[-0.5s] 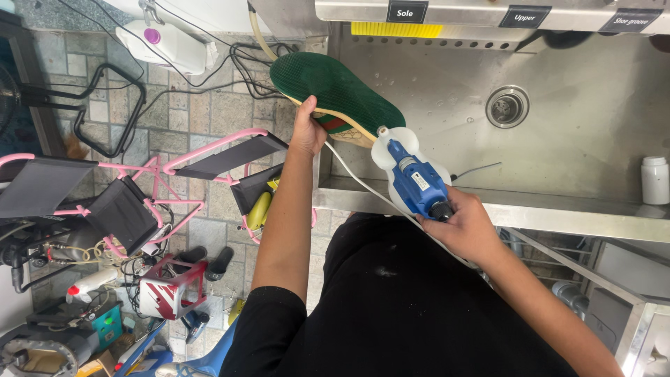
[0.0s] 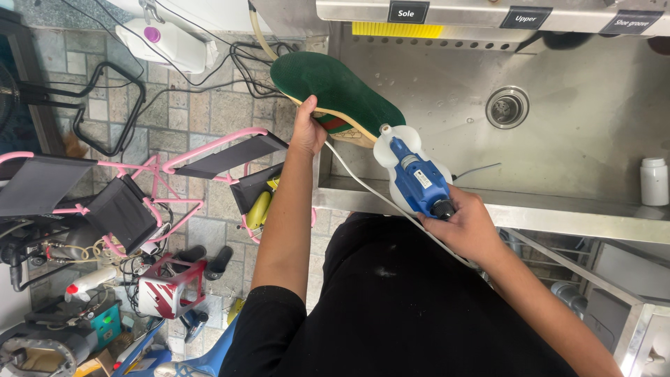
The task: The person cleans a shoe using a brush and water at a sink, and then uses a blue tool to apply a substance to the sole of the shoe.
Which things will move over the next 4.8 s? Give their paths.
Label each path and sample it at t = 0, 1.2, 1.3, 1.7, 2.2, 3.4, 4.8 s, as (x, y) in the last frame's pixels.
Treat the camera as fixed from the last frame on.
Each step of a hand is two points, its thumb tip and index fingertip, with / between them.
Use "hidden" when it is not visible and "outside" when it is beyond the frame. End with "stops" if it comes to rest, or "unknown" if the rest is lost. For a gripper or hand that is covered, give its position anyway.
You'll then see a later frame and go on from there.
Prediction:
sneaker with green sole: (337, 96) (337, 106) (335, 110) (332, 112) (341, 119) (342, 121) (265, 150)
blue spray gun with white bottle: (416, 180) (423, 200) (432, 209) (467, 211) (430, 201) (408, 186) hidden
left hand: (312, 97)/(323, 86) (293, 96)/(321, 85) (291, 97)/(322, 86) (283, 101)/(317, 85) (305, 96)/(332, 89) (305, 94)/(334, 90) (200, 156)/(234, 129)
right hand: (420, 218)/(420, 197) (432, 239)/(431, 220) (440, 245)/(438, 229) (462, 241)/(458, 228) (433, 238)/(430, 225) (413, 227)/(415, 209) unknown

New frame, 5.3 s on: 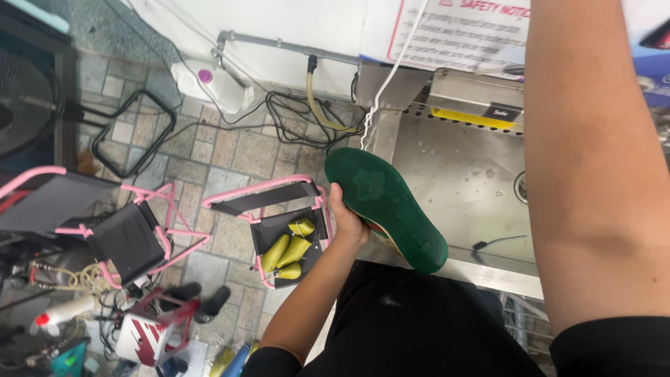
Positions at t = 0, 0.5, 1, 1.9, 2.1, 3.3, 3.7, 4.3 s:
sneaker with green sole: (385, 207) (421, 192) (452, 163) (448, 168) (449, 179) (445, 149) (457, 169) (459, 189)
left hand: (331, 185)/(366, 177) (382, 153)/(415, 157) (418, 126)/(442, 135) (416, 127)/(437, 131) (416, 129)/(437, 137) (404, 104)/(414, 107) (416, 123)/(433, 130) (410, 139)/(438, 138)

